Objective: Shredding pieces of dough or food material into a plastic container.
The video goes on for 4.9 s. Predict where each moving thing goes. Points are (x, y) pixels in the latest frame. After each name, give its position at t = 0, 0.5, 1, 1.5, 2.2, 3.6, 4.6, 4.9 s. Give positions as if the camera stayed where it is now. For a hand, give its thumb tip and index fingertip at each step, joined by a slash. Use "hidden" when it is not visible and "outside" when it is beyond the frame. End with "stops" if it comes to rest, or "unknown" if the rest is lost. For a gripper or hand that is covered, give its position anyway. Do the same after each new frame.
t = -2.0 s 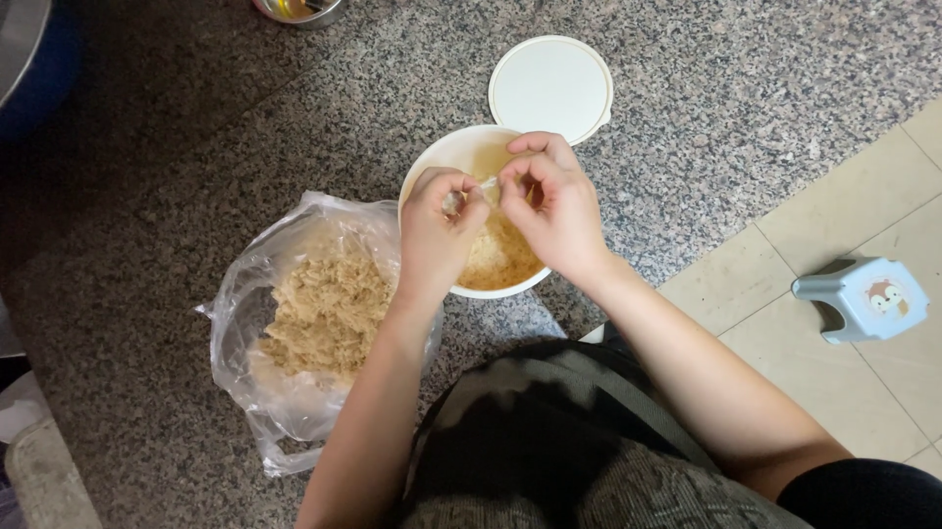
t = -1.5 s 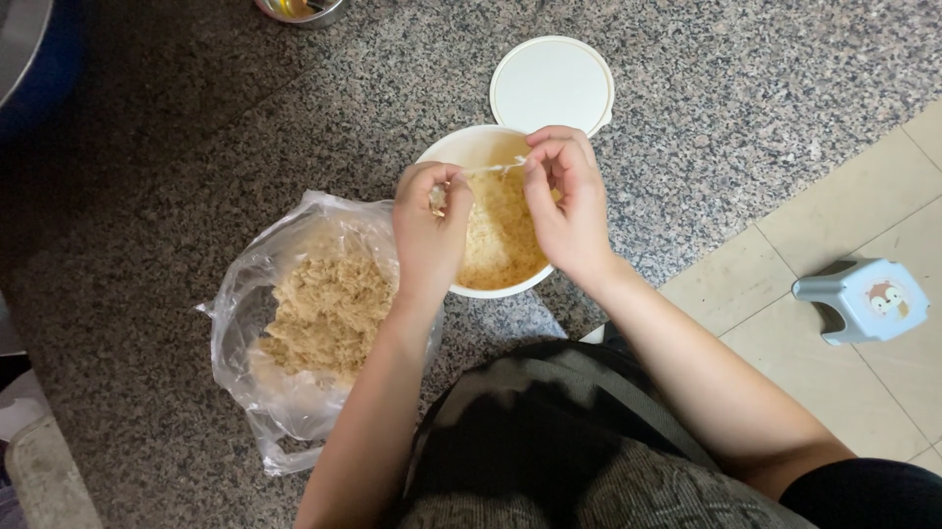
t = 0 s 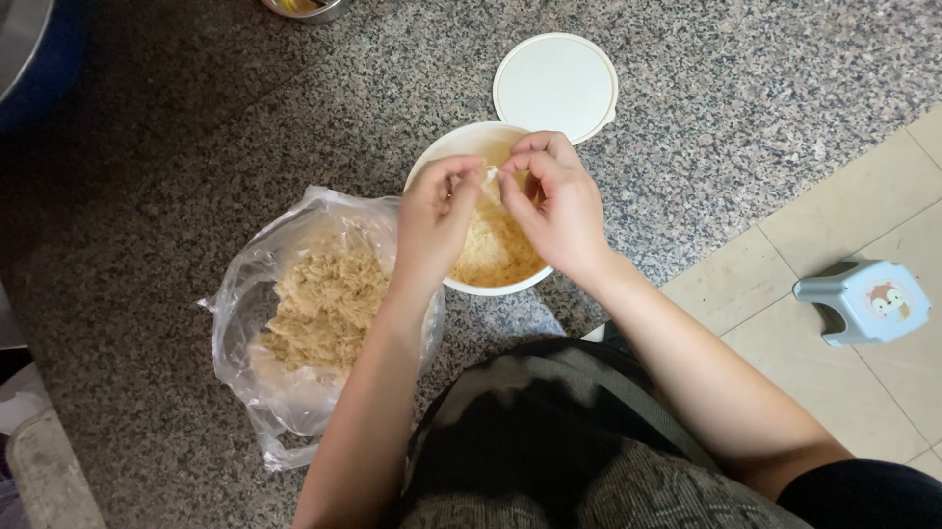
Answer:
small pale piece of fibrous food: (489, 176) (486, 178) (475, 176) (471, 188) (466, 181) (455, 190) (461, 186) (466, 183)
left hand: (472, 182)/(475, 159) (479, 183)/(481, 176) (475, 181)/(474, 175) (484, 189)/(482, 185) (474, 184)/(477, 179) (472, 184)/(476, 177) (458, 200)/(452, 144) (467, 194)/(450, 144)
right hand: (502, 178)/(506, 177) (508, 179)/(512, 178) (505, 175)/(509, 171) (498, 186)/(500, 185) (527, 164)/(522, 163) (515, 165)/(518, 169) (498, 178)/(503, 178) (489, 190)/(489, 168)

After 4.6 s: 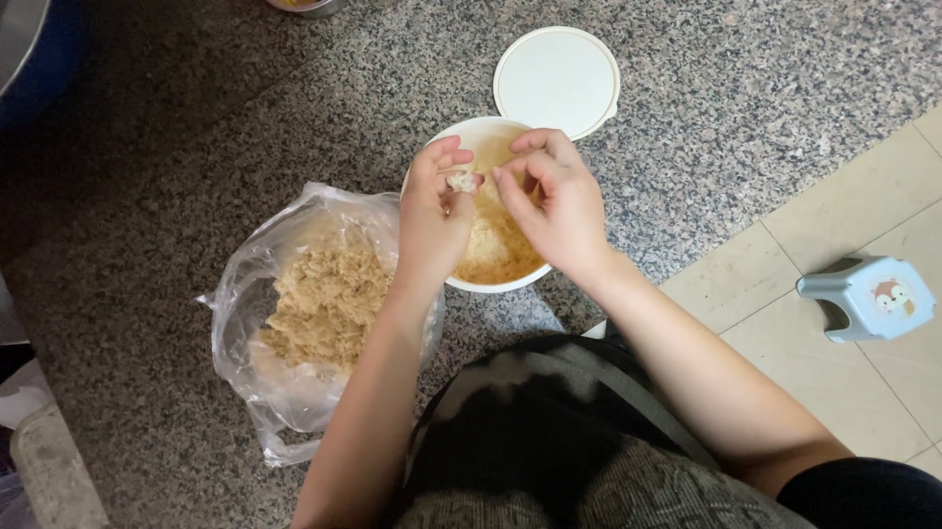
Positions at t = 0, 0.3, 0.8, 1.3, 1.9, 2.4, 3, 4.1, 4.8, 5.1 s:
small pale piece of fibrous food: (462, 181) (467, 178) (491, 168) (481, 175) (479, 174) (483, 168) (487, 174) (493, 167) (484, 175) (483, 175)
left hand: (459, 196)/(453, 139) (468, 190)/(452, 139) (471, 180)/(453, 142) (480, 181)/(467, 140) (473, 180)/(459, 142) (471, 177)/(457, 139) (483, 183)/(473, 146) stops
right hand: (499, 173)/(505, 173) (491, 185)/(491, 163) (509, 170)/(511, 168) (497, 179)/(498, 176) (494, 182)/(501, 162) (513, 162)/(511, 162) (499, 178)/(500, 172) (524, 163)/(526, 162) (496, 182)/(497, 178) (497, 184)/(498, 175)

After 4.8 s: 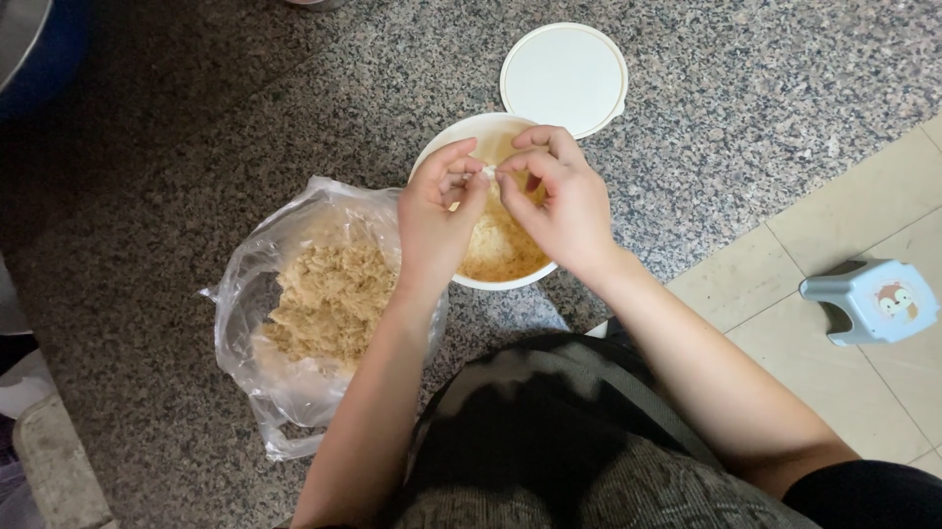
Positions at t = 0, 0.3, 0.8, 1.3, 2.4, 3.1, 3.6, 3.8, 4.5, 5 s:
left hand: (484, 180)/(473, 141) (484, 179)/(473, 140) (481, 175)/(478, 161) (492, 181)/(488, 173) (473, 180)/(469, 153) (473, 172)/(457, 146) (482, 182)/(461, 140) (478, 181)/(459, 140) (472, 176)/(461, 142) (488, 181)/(474, 145)

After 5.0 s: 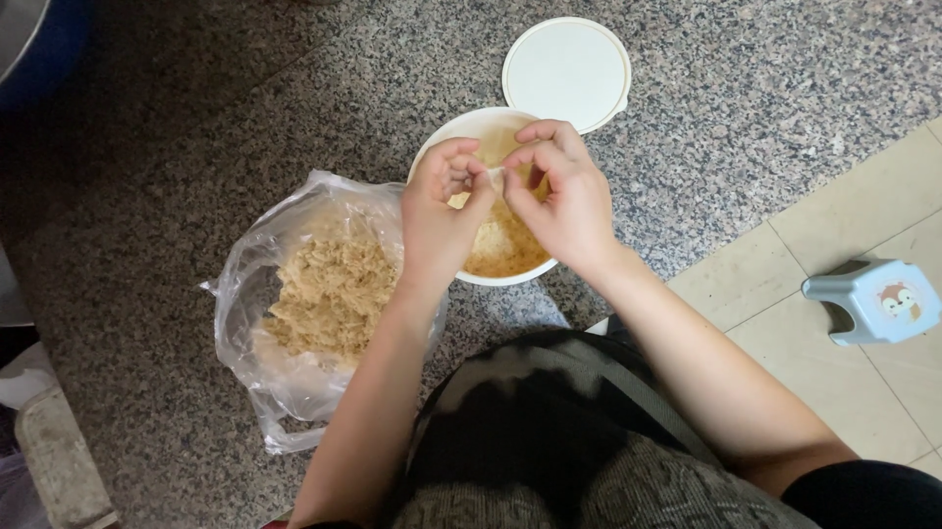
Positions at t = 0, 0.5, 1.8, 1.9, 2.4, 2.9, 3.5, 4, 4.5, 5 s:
small pale piece of fibrous food: hidden hidden hidden hidden hidden hidden (390, 172) (408, 148) (415, 143) (416, 142)
left hand: (487, 178)/(474, 142) (470, 175)/(466, 128) (342, 236)/(335, 208) (326, 239)/(319, 210) (361, 174)/(367, 171) (376, 167)/(371, 167) (374, 183)/(381, 166) (397, 157)/(397, 117) (420, 152)/(393, 107) (421, 158)/(385, 110)
right hand: (509, 173)/(509, 168) (518, 159)/(522, 151) (596, 149)/(587, 140) (600, 148)/(588, 138) (427, 217)/(426, 204) (457, 191)/(449, 189) (451, 169)/(442, 165) (426, 155)/(425, 159) (424, 148)/(420, 140) (424, 150)/(422, 147)

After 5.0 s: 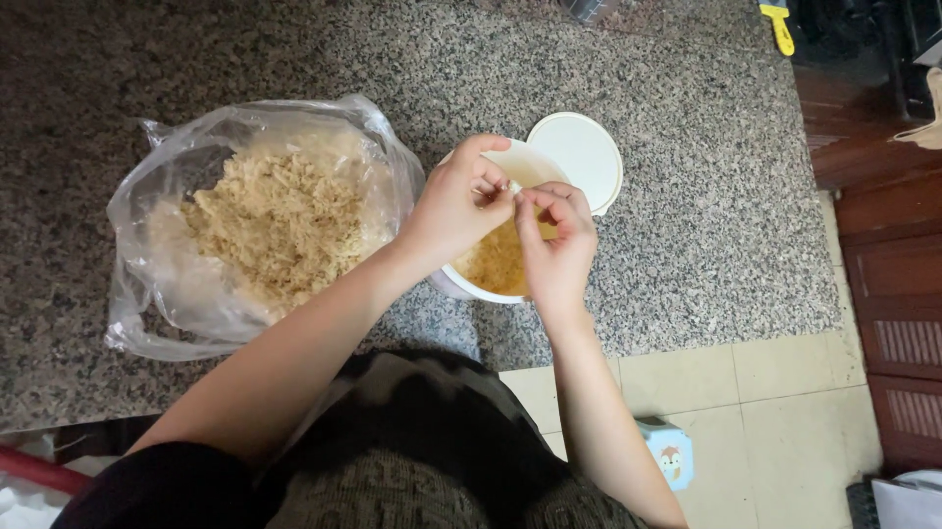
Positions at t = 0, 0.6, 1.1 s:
right hand: (519, 199)/(518, 195) (548, 193)/(542, 193) (552, 189)/(544, 192)

